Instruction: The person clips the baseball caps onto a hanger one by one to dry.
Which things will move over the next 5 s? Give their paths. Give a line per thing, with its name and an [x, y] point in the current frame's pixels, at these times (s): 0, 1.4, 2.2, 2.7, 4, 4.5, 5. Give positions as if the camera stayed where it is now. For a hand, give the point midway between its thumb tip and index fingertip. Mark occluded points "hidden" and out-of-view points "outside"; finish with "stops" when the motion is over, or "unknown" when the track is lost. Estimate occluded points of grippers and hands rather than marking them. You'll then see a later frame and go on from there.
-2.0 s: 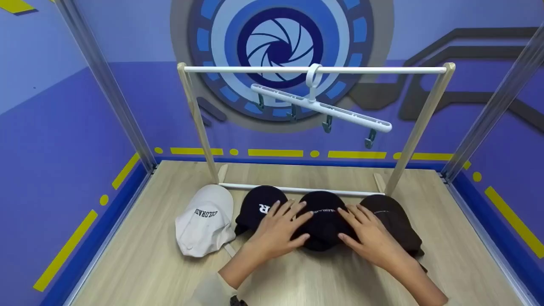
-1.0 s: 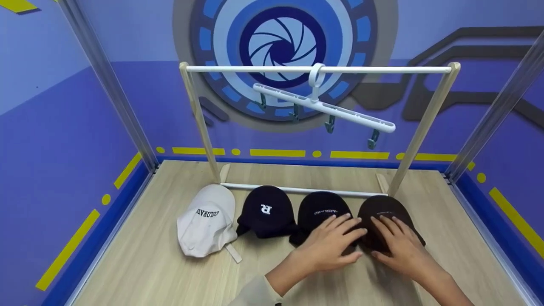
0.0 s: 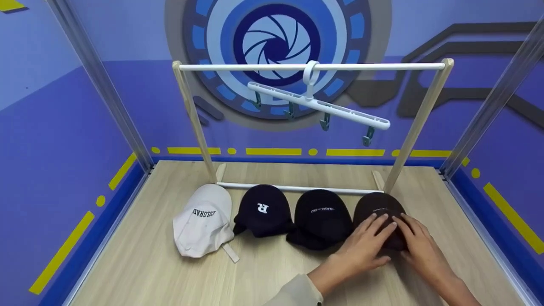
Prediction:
brown baseball cap: [381, 220] [382, 220] [385, 216] [393, 211] [388, 211] [382, 212] [378, 208]
left hand: [394, 242] [389, 233] [388, 224] [388, 215] [375, 197] [370, 195] [364, 182]
right hand: [400, 236] [403, 231] [405, 220] [403, 207] [398, 194] [394, 192] [385, 188]

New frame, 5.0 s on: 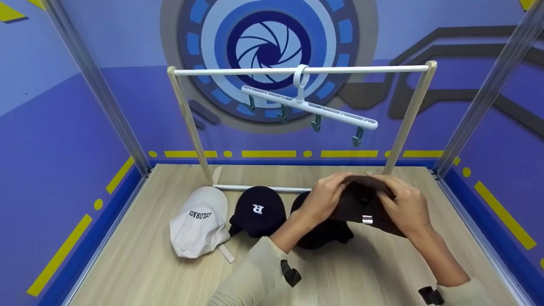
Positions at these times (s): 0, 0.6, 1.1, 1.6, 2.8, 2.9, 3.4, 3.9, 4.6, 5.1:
brown baseball cap: [364, 204] [360, 198] [360, 198] [364, 194] [367, 192] [368, 191] [373, 183] [376, 184] [366, 185] [349, 180]
white hanger with green clips: [304, 105] [304, 105] [304, 105] [304, 105] [309, 107] [310, 107] [312, 106] [318, 98] stops
left hand: [354, 181] [352, 171] [355, 164] [360, 137] [370, 138] [371, 137] [371, 139] [361, 159] [342, 196] [331, 211]
right hand: [374, 186] [368, 176] [372, 169] [376, 165] [378, 161] [379, 161] [384, 156] [390, 161] [387, 169] [379, 184]

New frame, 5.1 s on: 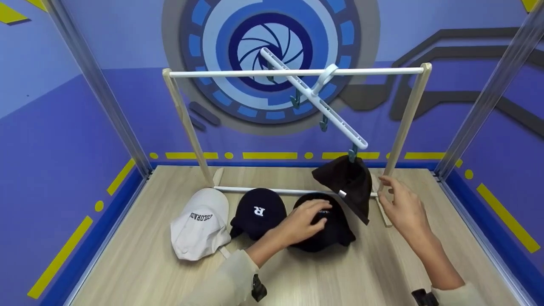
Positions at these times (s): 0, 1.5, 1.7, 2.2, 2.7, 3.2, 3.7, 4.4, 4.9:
black cap with small white lettering: [324, 224] [321, 220] [318, 221] [316, 224] [314, 222] [316, 218] stops
left hand: [332, 214] [320, 233] [319, 235] [320, 239] [321, 241] [324, 239] [325, 238] [321, 236] [318, 234]
right hand: [382, 187] [342, 234] [336, 238] [333, 240] [329, 240] [332, 239] [333, 236] [333, 233] [333, 231]

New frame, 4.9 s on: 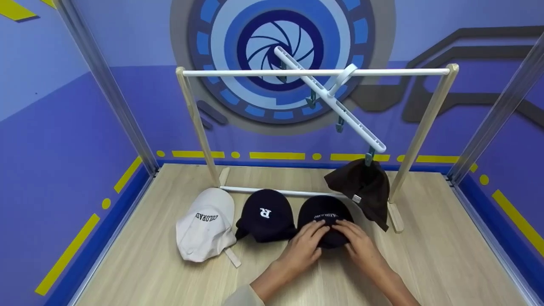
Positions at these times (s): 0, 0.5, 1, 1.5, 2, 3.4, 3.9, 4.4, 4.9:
black cap with small white lettering: [326, 222] [325, 220] [329, 223] [330, 221] [331, 221] [332, 213] [334, 213] [335, 209] [336, 204]
left hand: [326, 239] [325, 233] [327, 224] [325, 218] [325, 214] [326, 200] [324, 195] [323, 190] [325, 183]
right hand: [342, 236] [343, 230] [346, 224] [345, 220] [346, 217] [345, 205] [343, 204] [342, 198] [342, 191]

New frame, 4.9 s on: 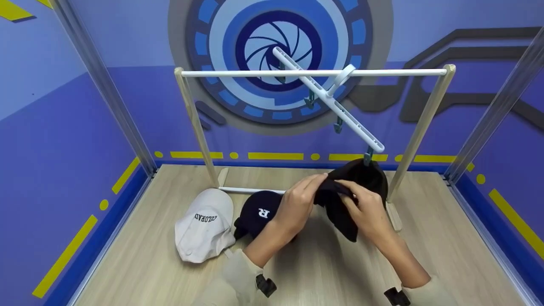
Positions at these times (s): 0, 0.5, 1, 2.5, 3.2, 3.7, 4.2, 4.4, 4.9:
black cap with small white lettering: [335, 204] [333, 199] [332, 192] [336, 189] [331, 187] [329, 189] [324, 190] [325, 192] [328, 193]
left hand: [324, 183] [327, 175] [329, 167] [342, 155] [338, 149] [340, 145] [334, 122] [335, 121] [338, 120]
right hand: [341, 191] [341, 184] [341, 178] [352, 162] [347, 158] [348, 158] [345, 161] [345, 162] [347, 167]

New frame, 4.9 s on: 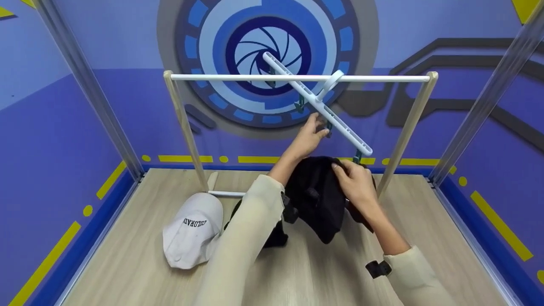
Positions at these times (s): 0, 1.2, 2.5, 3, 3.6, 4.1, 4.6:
black cap with small white lettering: [318, 196] [319, 199] [316, 188] [319, 183] [325, 182] stops
white hanger with green clips: [318, 104] [315, 112] [312, 114] [314, 113] stops
left hand: [327, 124] [332, 133] [330, 133] [332, 134] [336, 134] [333, 134] [327, 143]
right hand: [336, 171] [340, 173] [339, 163] [340, 156] [344, 157] [345, 162] [346, 168]

